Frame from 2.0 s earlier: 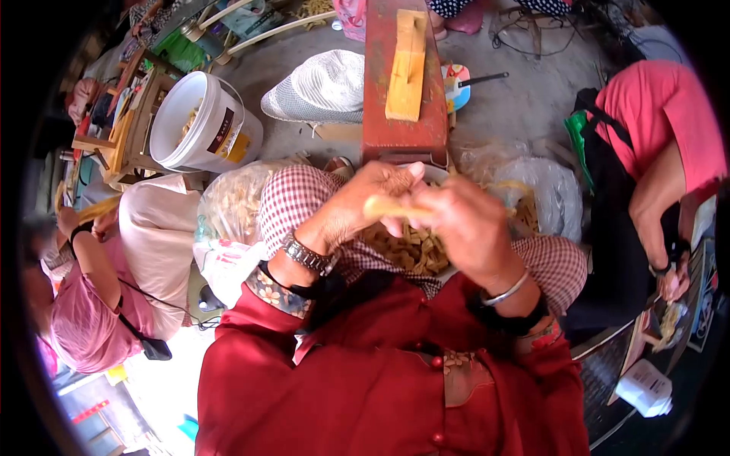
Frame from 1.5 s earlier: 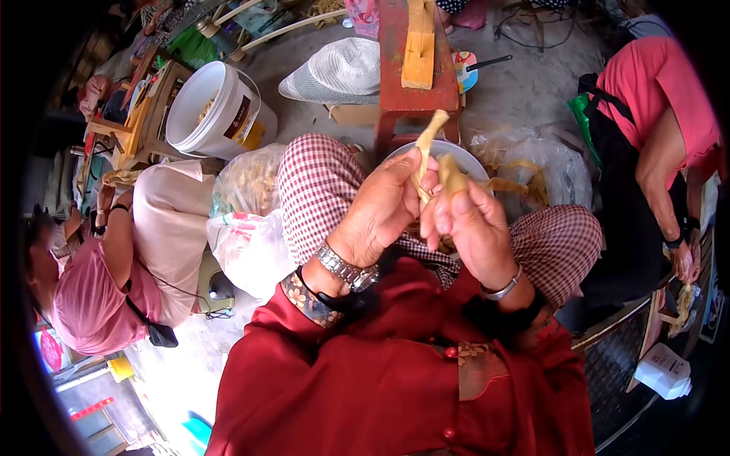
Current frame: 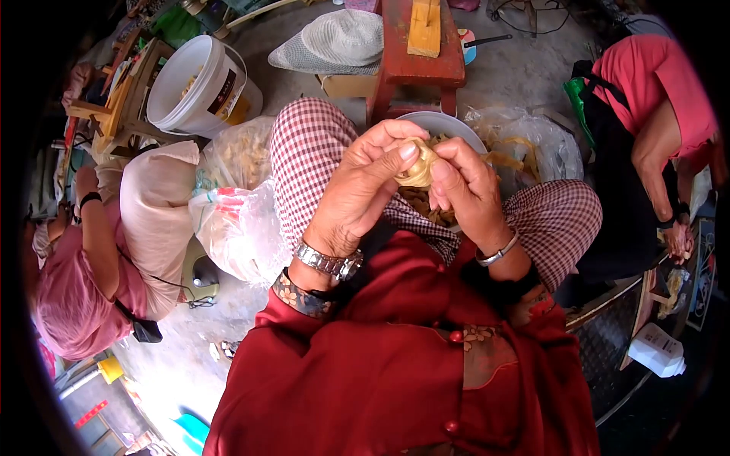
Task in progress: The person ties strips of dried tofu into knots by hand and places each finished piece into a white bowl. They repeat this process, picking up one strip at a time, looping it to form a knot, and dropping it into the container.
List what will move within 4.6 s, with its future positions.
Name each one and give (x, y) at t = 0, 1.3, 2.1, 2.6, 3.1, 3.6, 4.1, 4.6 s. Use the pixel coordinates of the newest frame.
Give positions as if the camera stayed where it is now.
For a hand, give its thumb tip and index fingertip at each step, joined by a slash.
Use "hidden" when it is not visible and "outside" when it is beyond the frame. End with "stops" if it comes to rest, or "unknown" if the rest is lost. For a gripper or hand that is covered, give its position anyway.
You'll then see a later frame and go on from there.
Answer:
dried tofu strip: (415, 163) (427, 168) (419, 168) (447, 182) (440, 194) (459, 178) (453, 166) (446, 162)
left hand: (410, 144)/(421, 134) (371, 116)/(423, 136) (395, 143)/(404, 149) (396, 169)/(424, 175) (450, 181)/(475, 194) (450, 184)/(473, 175) (456, 158)/(447, 149) (444, 160)/(447, 161)
right hand: (435, 161)/(430, 165) (466, 182)/(465, 172) (457, 196)/(464, 190) (515, 175)/(509, 159) (492, 175)/(481, 154) (459, 184)/(448, 142) (457, 182)/(461, 182) (452, 185)/(458, 179)

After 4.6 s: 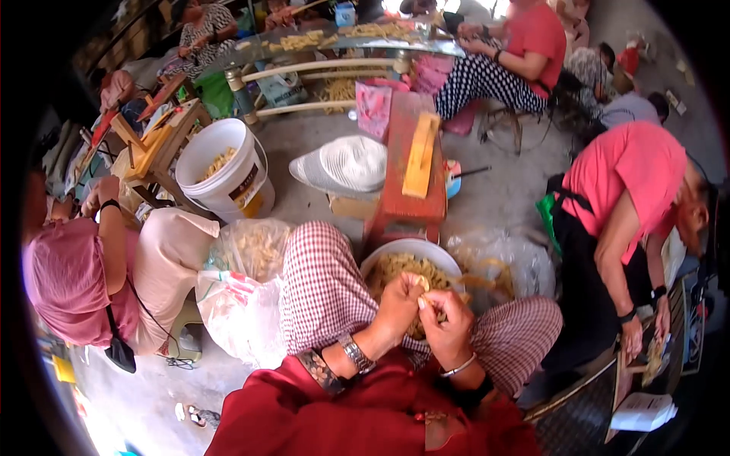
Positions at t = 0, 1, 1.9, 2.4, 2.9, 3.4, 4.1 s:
dried tofu strip: (422, 285) (422, 301) (417, 306) (421, 310) (430, 312) (438, 307) (441, 310)
left hand: (421, 283)/(423, 284) (424, 311)/(426, 303) (415, 302)/(413, 297) (418, 307)/(423, 304) (424, 316)/(435, 307) (429, 313)/(439, 307) (430, 308)/(436, 307)
right hand: (424, 302)/(429, 298) (428, 300)/(435, 292) (425, 313)/(424, 303) (428, 312)/(423, 311) (443, 305)/(442, 307) (450, 302)/(444, 307) (455, 295)/(450, 309)

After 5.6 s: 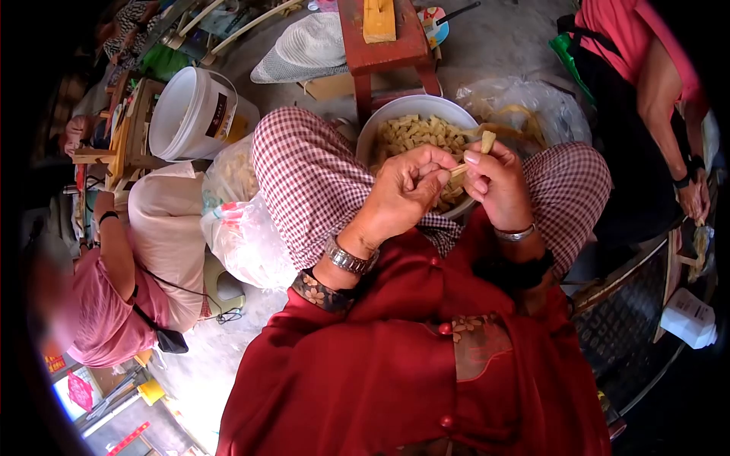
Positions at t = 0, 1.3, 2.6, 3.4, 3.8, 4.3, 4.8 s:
dried tofu strip: (473, 157) outside hidden hidden hidden hidden hidden
long dried tofu strip: hidden hidden hidden (471, 128) (450, 132) (471, 125) (500, 68)
left hand: (446, 173)/(452, 171) outside (411, 39)/(397, 57) (455, 100)/(437, 94) (458, 98)/(443, 91) (461, 94)/(444, 89) (467, 78)/(457, 86)
right hand: (472, 152)/(470, 154) outside (491, 115)/(498, 129) (495, 101)/(494, 103) (459, 120)/(463, 119) (471, 100)/(471, 100) (497, 46)/(491, 47)

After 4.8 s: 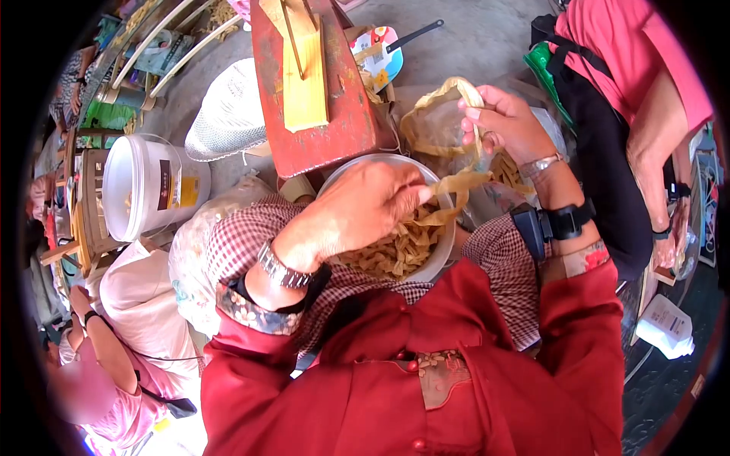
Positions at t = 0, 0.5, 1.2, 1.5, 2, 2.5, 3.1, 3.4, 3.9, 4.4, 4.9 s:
long dried tofu strip: (465, 93) (445, 92) (469, 103) (470, 105) (452, 156) (499, 140) (434, 145) (434, 145) (434, 145) (430, 149) (473, 98)
left hand: (429, 193)/(417, 189) (468, 182)/(459, 164) (439, 210)/(442, 198) (435, 229)/(439, 214) (462, 187)/(452, 190) (440, 210)/(441, 207) (490, 213)/(492, 173) (431, 236)/(432, 204) (443, 249)/(452, 217) (431, 229)/(441, 199) (455, 180)/(466, 203)
right hand: (470, 112)/(461, 108) (467, 134)/(446, 122) (508, 117)/(487, 107) (503, 114)/(481, 106) (493, 127)/(478, 136) (561, 86)/(542, 78) (562, 101)/(527, 94) (519, 104)/(507, 106) (460, 122)/(459, 125) (428, 126)/(438, 126) (512, 49)/(484, 60)

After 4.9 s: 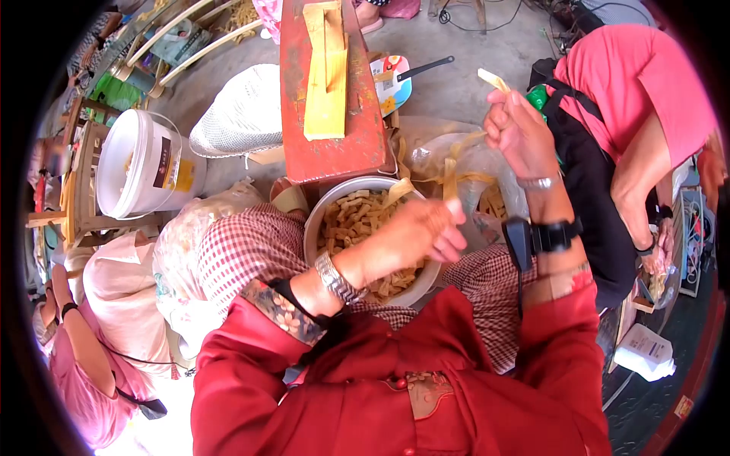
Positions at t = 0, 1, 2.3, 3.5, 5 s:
long dried tofu strip: (479, 131) (468, 198) (431, 185) (431, 199) (370, 166)
left hand: (456, 203)/(461, 226) (459, 202)/(453, 227) (421, 190)/(441, 152) (432, 164)/(453, 161) (313, 134)/(325, 135)
right hand: (516, 90)/(491, 98) (471, 169)/(464, 184) (446, 185)/(445, 168) (448, 182)/(447, 149) (430, 179)/(435, 183)

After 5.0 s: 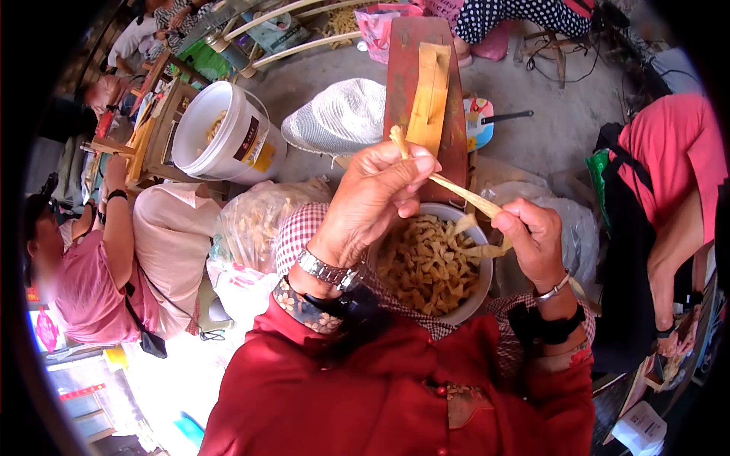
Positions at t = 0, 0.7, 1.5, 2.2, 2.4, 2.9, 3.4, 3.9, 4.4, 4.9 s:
long dried tofu strip: (462, 194) (451, 133) (532, 145) (433, 282) (446, 299) (469, 300) (440, 323) (426, 343) (430, 303) (432, 307)
left hand: (424, 158)/(432, 161) (399, 96)/(400, 107) (456, 159)/(414, 137) (459, 265)/(463, 277) (461, 264)/(470, 284) (446, 305)/(444, 317) (441, 325)/(433, 318) (417, 363)/(443, 323) (428, 304)/(450, 274) (430, 284)/(454, 288)
right hand: (500, 215)/(502, 220) (473, 133)/(479, 138) (540, 129)/(528, 142) (438, 302)/(440, 299) (430, 336)/(428, 333) (483, 285)/(467, 276) (445, 314)/(443, 309) (450, 326)/(437, 312) (457, 280)/(433, 278) (459, 278)/(456, 267)

